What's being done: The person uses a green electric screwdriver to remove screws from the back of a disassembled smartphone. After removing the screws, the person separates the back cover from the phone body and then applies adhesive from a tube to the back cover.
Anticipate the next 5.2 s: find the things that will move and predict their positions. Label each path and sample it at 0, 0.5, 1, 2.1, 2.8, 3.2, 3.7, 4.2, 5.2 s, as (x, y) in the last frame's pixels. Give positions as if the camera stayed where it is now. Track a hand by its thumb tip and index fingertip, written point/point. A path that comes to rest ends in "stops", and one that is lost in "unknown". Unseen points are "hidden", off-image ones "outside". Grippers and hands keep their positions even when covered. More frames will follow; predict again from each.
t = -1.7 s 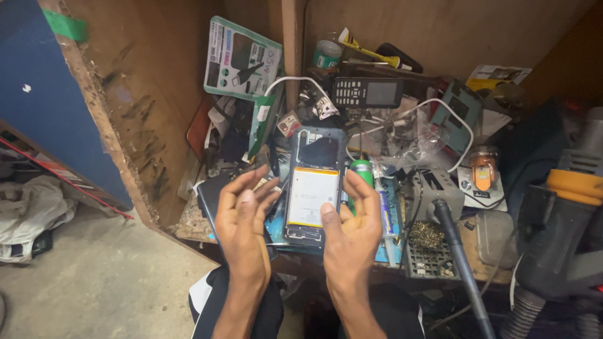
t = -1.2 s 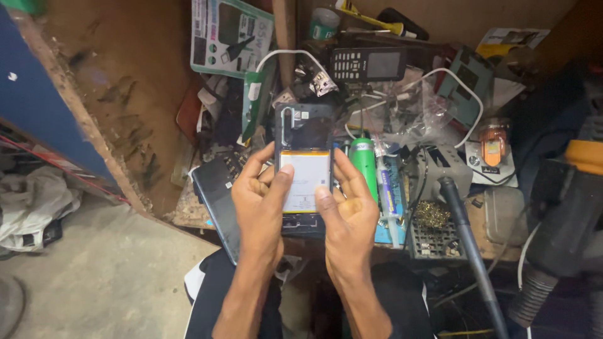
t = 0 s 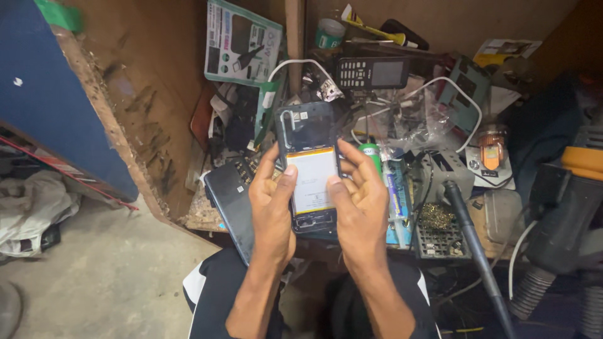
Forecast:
opened smartphone with exposed battery: (310, 168) (317, 170) (318, 169) (309, 165) (314, 172) (317, 177) (292, 173) (282, 170) (289, 171)
left hand: (294, 167)/(289, 141) (300, 170)/(296, 141) (300, 171)/(293, 143) (295, 168)/(291, 138) (296, 171)/(298, 148) (298, 173)/(299, 149) (273, 171)/(269, 145) (262, 166)/(260, 142) (269, 169)/(247, 135)
right hand: (329, 179)/(339, 143) (348, 175)/(357, 141) (342, 166)/(349, 133) (342, 154)/(329, 143) (336, 171)/(357, 150) (334, 171)/(332, 147) (356, 165)/(349, 147) (350, 184)/(358, 156) (363, 185)/(388, 140)

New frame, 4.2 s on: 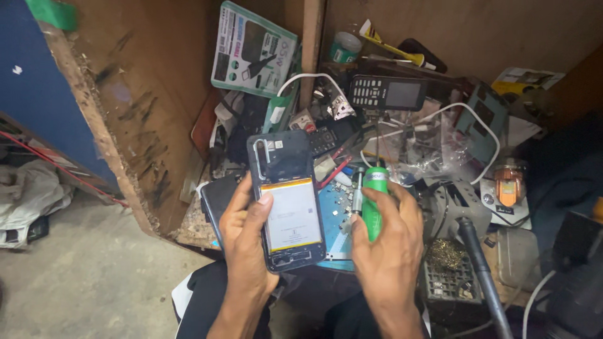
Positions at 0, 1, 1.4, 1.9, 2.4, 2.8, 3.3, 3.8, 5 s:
opened smartphone with exposed battery: (286, 201) (294, 203) (291, 200) (275, 198) (301, 208) (325, 217) (327, 219) (320, 216) (282, 199)
green electric screwdriver: (374, 202) (378, 211) (361, 221) (356, 251) (375, 243) (374, 237) (375, 238) (382, 235) (370, 230)
left hand: (266, 196)/(266, 167) (274, 200)/(253, 159) (272, 196)/(264, 161) (254, 198)/(257, 172) (296, 206)/(279, 177) (319, 212)/(296, 171) (312, 209)/(303, 172) (316, 208)/(295, 170) (265, 194)/(257, 172)
right hand: (358, 220)/(369, 191) (372, 225)/(403, 180) (343, 230)/(381, 174) (337, 225)/(340, 204) (352, 216)/(364, 205) (340, 216)/(366, 209) (337, 216)/(363, 200) (348, 212)/(369, 199) (344, 201)/(366, 192)

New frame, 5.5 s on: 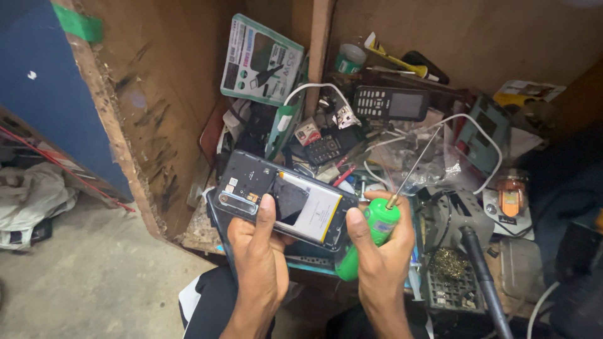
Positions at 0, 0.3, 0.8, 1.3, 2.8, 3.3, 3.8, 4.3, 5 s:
opened smartphone with exposed battery: (285, 201) (287, 202) (297, 210) (295, 202) (274, 194) (270, 191) stops
green electric screwdriver: (367, 237) (362, 245) (367, 253) (368, 255) (351, 294) (351, 311) (345, 313) (349, 314) (353, 309)
left hand: (265, 198)/(278, 190) (266, 200)/(276, 193) (278, 209)/(273, 191) (283, 202)/(291, 188) (266, 202)/(275, 185) (259, 202)/(269, 182) (257, 198)/(268, 181) (258, 200)/(268, 180) (261, 200)/(275, 181)
right hand: (352, 212)/(368, 198) (350, 221)/(363, 202) (351, 231)/(366, 207) (355, 229)/(369, 207) (364, 254)/(354, 227) (362, 286)/(350, 246) (351, 291)/(344, 251) (351, 294)/(351, 250) (356, 292)/(357, 248)

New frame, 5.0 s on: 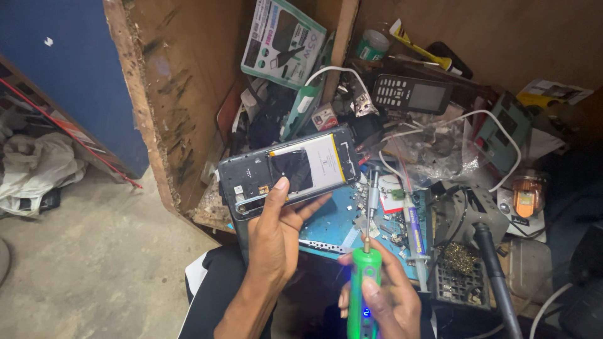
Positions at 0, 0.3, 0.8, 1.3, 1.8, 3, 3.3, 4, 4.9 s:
green electric screwdriver: (364, 298) (349, 304) (348, 309) (349, 312) (348, 311) (350, 310) (351, 310) (352, 310) (363, 310)
right hand: (369, 281)/(370, 239) (345, 291)/(347, 244) (340, 296)/(342, 250) (337, 300)/(344, 258) (340, 301)/(344, 256) (342, 300)/(349, 255) (340, 298)/(348, 254) (341, 299)/(348, 258) (352, 296)/(360, 257)

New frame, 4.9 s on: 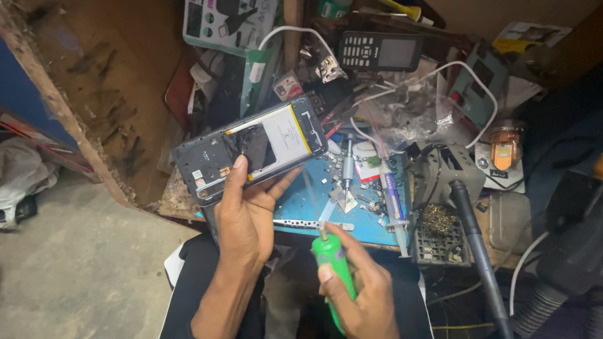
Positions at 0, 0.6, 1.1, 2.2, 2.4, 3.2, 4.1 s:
opened smartphone with exposed battery: (250, 151) (248, 152) (246, 152) (307, 184) (306, 188) (283, 168) (278, 171)
green electric screwdriver: (336, 281) (325, 286) (328, 285) (336, 280) (349, 276) (327, 286) (317, 288)
left hand: (240, 162)/(253, 141) (238, 161)/(251, 140) (236, 162)/(248, 140) (314, 181)/(303, 149) (314, 188)/(306, 160) (288, 178)/(273, 155) (282, 180)/(273, 161)
right hand: (324, 268)/(331, 227) (314, 277)/(320, 232) (317, 278)/(320, 231) (343, 277)/(337, 226) (361, 268)/(352, 217) (332, 271)/(339, 219) (319, 269)/(319, 221)

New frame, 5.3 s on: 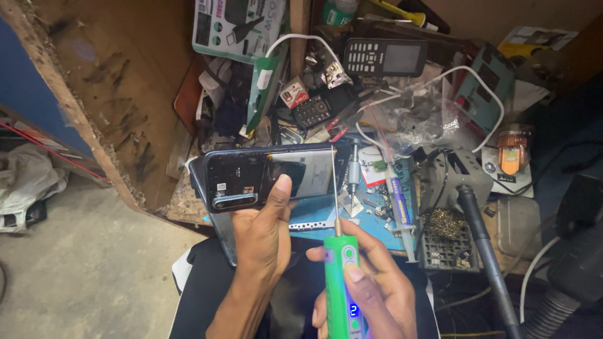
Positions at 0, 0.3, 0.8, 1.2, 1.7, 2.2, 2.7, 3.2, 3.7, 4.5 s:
opened smartphone with exposed battery: (274, 177) (273, 178) (274, 177) (285, 179) (290, 178) (296, 180) (299, 181) (289, 179) (288, 180) (294, 178)
green electric screwdriver: (344, 292) (345, 292) (352, 289) (322, 301) (321, 303) (312, 306) (307, 310) (322, 306) (323, 305) (312, 306)
left hand: (284, 185)/(273, 165) (283, 184)/(270, 163) (283, 185)/(271, 164) (292, 187)/(279, 169) (297, 187)/(285, 172) (305, 191)/(298, 177) (309, 191)/(302, 176) (299, 188)/(283, 169) (298, 188)/(283, 170) (304, 187)/(297, 174)
right hand: (356, 269)/(344, 226) (358, 270)/(344, 227) (367, 268)/(350, 223) (333, 287)/(321, 238) (331, 287)/(317, 238) (321, 297)/(308, 247) (314, 302)/(303, 250) (334, 295)/(319, 245) (331, 294)/(318, 245) (321, 298)/(310, 248)

